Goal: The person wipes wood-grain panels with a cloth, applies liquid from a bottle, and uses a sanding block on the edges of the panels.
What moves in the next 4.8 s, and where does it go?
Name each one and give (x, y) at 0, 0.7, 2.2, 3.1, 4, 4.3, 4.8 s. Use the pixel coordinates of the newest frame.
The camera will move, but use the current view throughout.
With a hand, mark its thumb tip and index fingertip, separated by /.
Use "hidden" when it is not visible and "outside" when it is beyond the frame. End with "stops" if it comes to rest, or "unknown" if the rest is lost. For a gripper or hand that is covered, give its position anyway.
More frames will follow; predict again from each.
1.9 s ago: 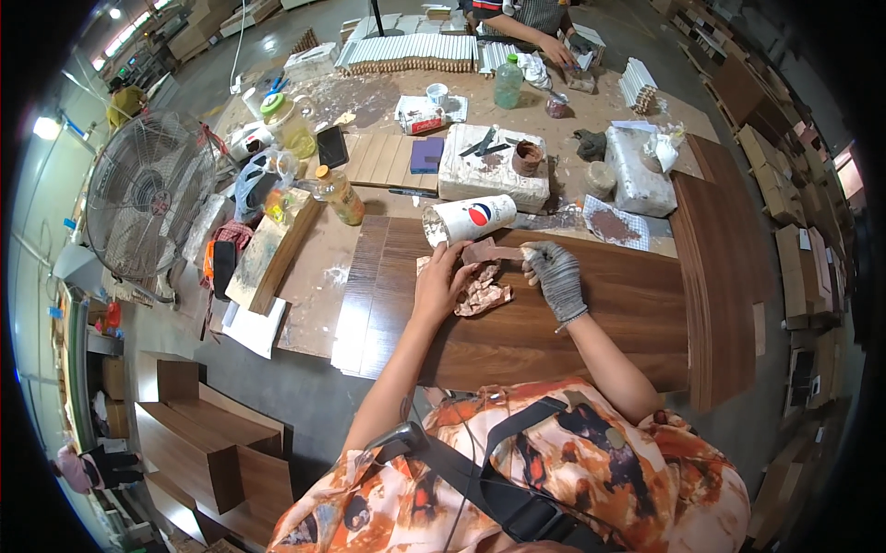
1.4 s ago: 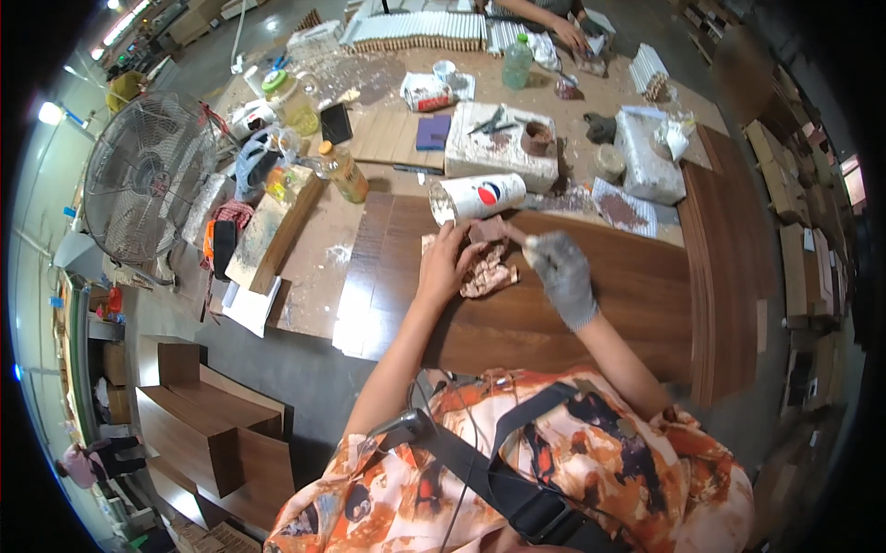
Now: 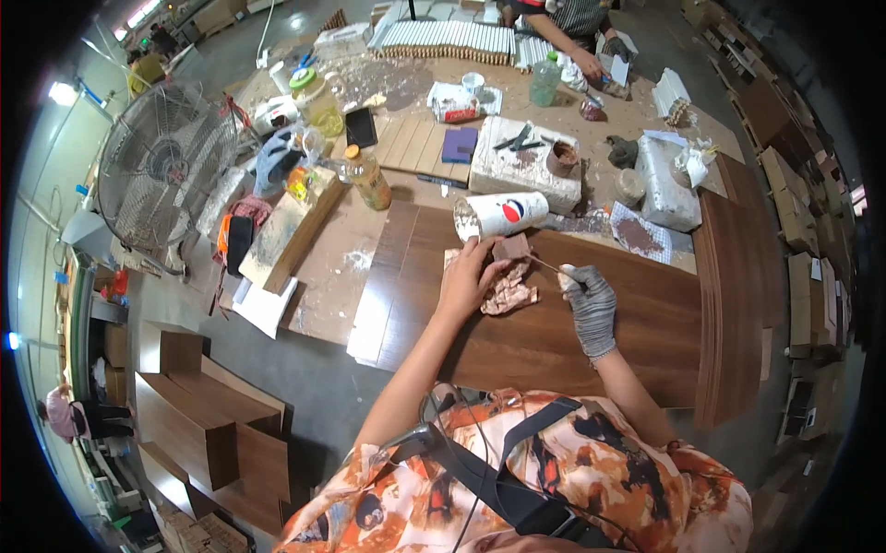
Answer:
white Pepsi paper cup: (501, 214) (500, 215) (585, 145) (569, 148) stops
blue and brown sanding block: (511, 247) (508, 249) (524, 285) (384, 267) (454, 286) (444, 242) (380, 342)
stained pink cloth: (507, 289) (505, 288) (504, 296) (430, 301) (467, 334) (478, 338) (488, 301)
thin putty scraper: (548, 265) (582, 165) hidden hidden hidden hidden hidden
left hand: (503, 264)/(498, 239) (501, 264)/(497, 240) (516, 299)/(507, 271) (393, 285)/(370, 270) (459, 308)/(435, 286) (492, 338)/(479, 312) (483, 319)/(482, 292)
right hand: (561, 280)/(562, 270) (593, 176)/(595, 171) (590, 141)/(617, 126) (520, 229)/(520, 210) (465, 296)/(448, 274) (451, 256)/(444, 247) (389, 350)/(374, 331)

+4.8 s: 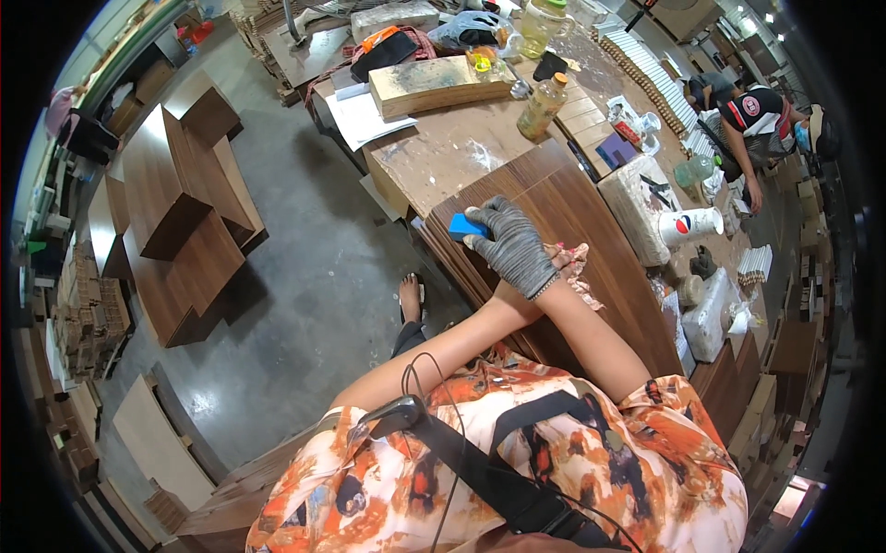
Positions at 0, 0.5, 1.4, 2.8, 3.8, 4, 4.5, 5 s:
blue and brown sanding block: (468, 227) (490, 219) (517, 196) (611, 190) (573, 183) (563, 185) (562, 182) (556, 181)
stained pink cloth: (570, 272) (572, 269) (544, 290) (548, 253) (533, 241) (534, 256) stops
left hand: (555, 283)/(571, 262) (557, 280)/(570, 260) (544, 301)/(542, 293) (542, 266)/(555, 235) (516, 258)/(541, 235) (530, 276)/(557, 258) stops
right hand: (470, 241)/(471, 214) (491, 235)/(497, 210) (516, 209)/(523, 187) (604, 190)/(613, 187) (567, 194)/(582, 178) (559, 195)/(573, 178) (558, 193)/(570, 176) (553, 192)/(564, 176)

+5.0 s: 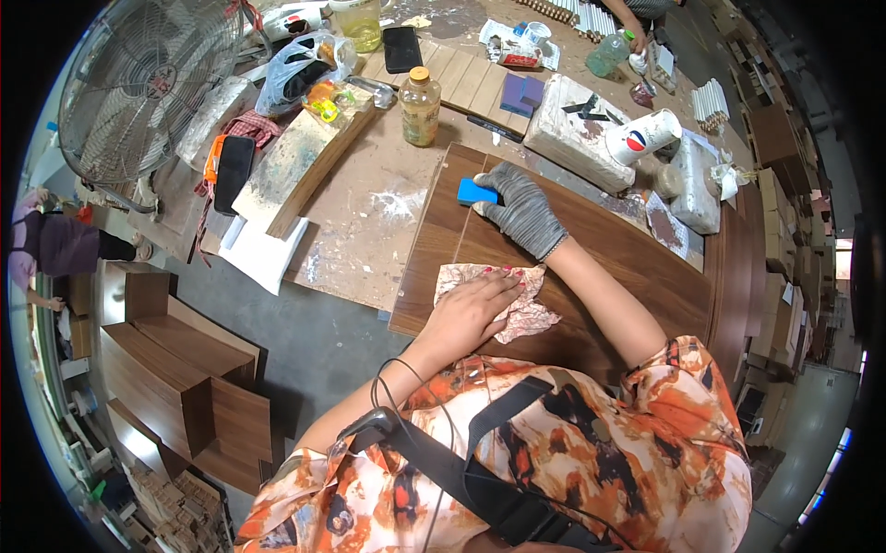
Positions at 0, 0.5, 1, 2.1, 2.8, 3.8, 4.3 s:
blue and brown sanding block: (478, 194) (488, 170) (562, 156) (540, 147) (526, 140) (532, 146) (555, 151)
stained pink cloth: (501, 299) (502, 298) (496, 231) (438, 334) (516, 277) (501, 282) (503, 281)
left hand: (503, 321)/(520, 286) (504, 321)/(521, 287) (499, 243)/(503, 208) (425, 354)/(424, 321) (499, 300)/(497, 263) (530, 292)/(519, 260) (526, 293)/(521, 262)
right hand: (481, 206)/(483, 182) (487, 185)/(492, 161) (573, 160)/(567, 151) (560, 151)/(541, 137) (539, 142)/(521, 133) (547, 154)/(534, 146) (560, 151)/(554, 142)

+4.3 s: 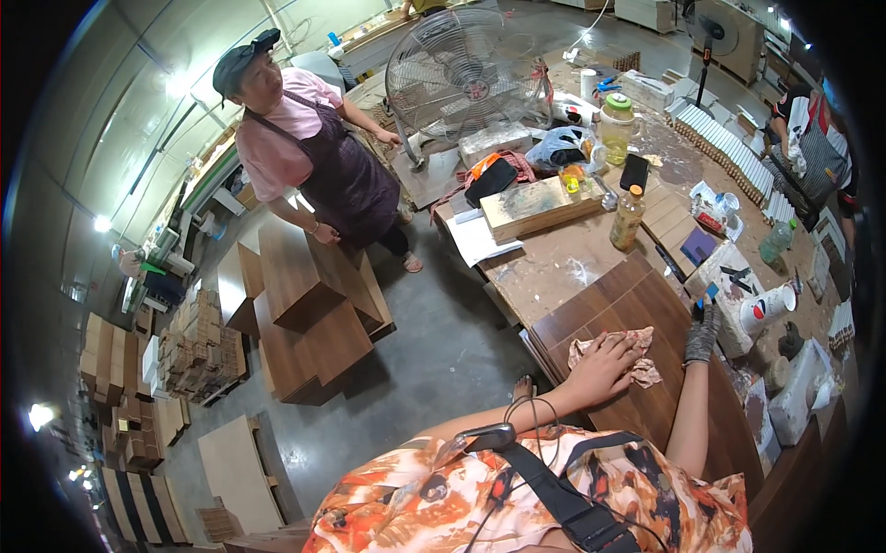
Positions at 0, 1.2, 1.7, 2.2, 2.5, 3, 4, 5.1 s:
blue and brown sanding block: (702, 300) (726, 342) (738, 365) (733, 368) (733, 367) (733, 368) (730, 365) (569, 338)
stained pink cloth: (620, 355) (619, 354) (615, 354) (609, 353) (602, 355) (571, 354) (599, 326) (482, 363)
dark wood-grain panel: (658, 384) (658, 384) (658, 384) (658, 384) (658, 384) (661, 396) (675, 411) (661, 408)
left hand: (630, 375)/(639, 349) (626, 374)/(637, 346) (622, 373)/(633, 345) (614, 371)/(624, 345) (604, 376)/(614, 350) (556, 370)/(568, 350) (582, 335)/(591, 316) (495, 335)/(485, 337)
right hand: (705, 301)/(704, 294) (721, 345)/(732, 338) (736, 370)/(743, 367) (730, 370)/(739, 367) (730, 370)/(738, 367) (731, 371)/(739, 367) (727, 367)/(735, 366) (563, 347)/(571, 328)

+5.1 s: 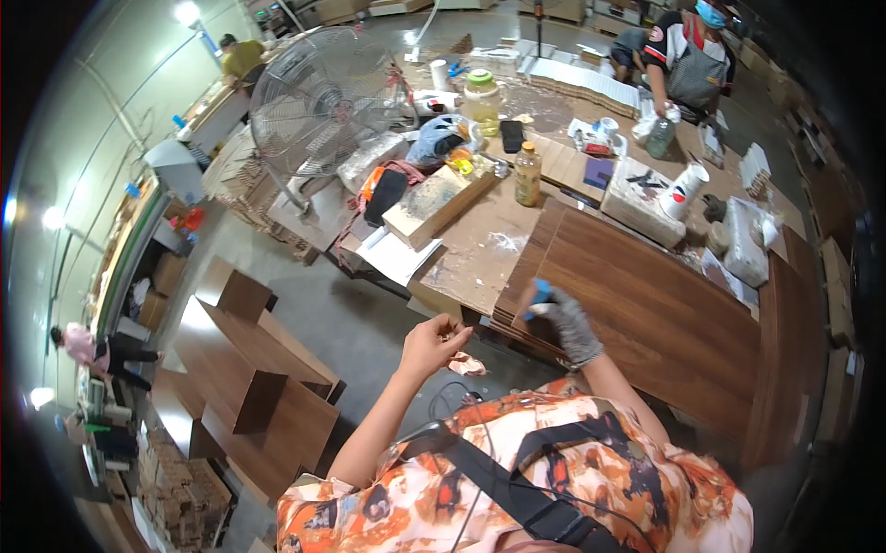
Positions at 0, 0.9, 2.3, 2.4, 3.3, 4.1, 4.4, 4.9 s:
white Pepsi paper cup: (684, 189) (684, 189) (635, 214) (636, 214) (589, 243) (598, 255) (609, 256) (596, 258)
blue and brown sanding block: (536, 297) (505, 275) (586, 269) (585, 269) (595, 264) (596, 273) (606, 275) (594, 277)
stained pink cloth: (465, 364) (503, 330) (580, 312) (579, 312) (588, 306) (588, 312) (595, 315) (585, 317)
thin putty scraper: hidden hidden hidden hidden hidden (685, 198) (701, 204) (689, 207)
left hand: (464, 331)/(454, 339) (496, 297)/(494, 277) (578, 287)/(576, 262) (576, 288)/(575, 263) (589, 284)/(587, 258) (588, 290)/(588, 265) (597, 292)/(598, 266) (585, 292)/(586, 269)
right hand: (536, 308)/(531, 289) (617, 223)/(614, 212) (632, 211)/(644, 191) (628, 214)/(641, 192) (629, 229)/(623, 224) (682, 199)/(683, 196) (702, 203)/(709, 204) (690, 207)/(691, 205)

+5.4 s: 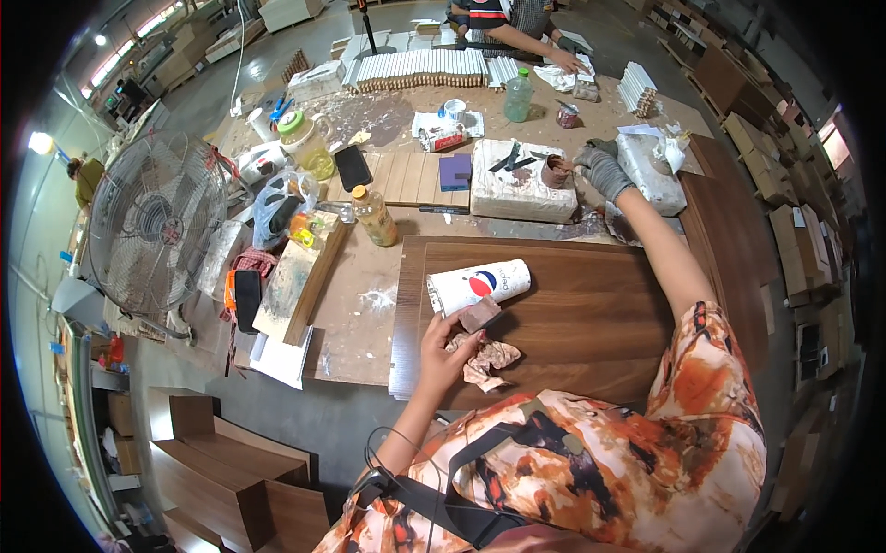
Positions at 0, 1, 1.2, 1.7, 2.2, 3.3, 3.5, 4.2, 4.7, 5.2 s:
white Pepsi paper cup: (478, 286) (288, 353) (283, 362) (292, 380) (297, 389) (302, 388) (306, 384) (373, 324) (551, 199) (570, 156)
blue and brown sanding block: (479, 314) (283, 380) (275, 392) (290, 404) (299, 412) (306, 411) (309, 407) (361, 363) (430, 339) (420, 344)
stained pink cloth: (489, 362) (323, 410) (317, 417) (331, 429) (339, 434) (348, 437) (350, 436) (397, 415) (449, 393) (442, 392)
thin putty scraper: (570, 169) (572, 167) (570, 170) (522, 232) (449, 273) (454, 264) (542, 185) hidden hidden hidden
left hand: (477, 336)/(467, 312) (288, 396)/(289, 384) (283, 408)/(281, 395) (296, 420)/(294, 410) (304, 426)/(301, 416) (313, 426)/(308, 417) (315, 424)/(312, 415) (366, 387)/(357, 369) (428, 359)/(423, 333) (418, 364)/(409, 339)
right hand: (580, 169)/(574, 162) (591, 177)/(581, 167) (585, 177)/(577, 168) (526, 222)/(522, 221) (466, 267)/(460, 264) (473, 253)/(467, 253) (548, 189)/(544, 183) (500, 220)/(492, 197) (584, 208)/(592, 193) (577, 140)/(598, 120)

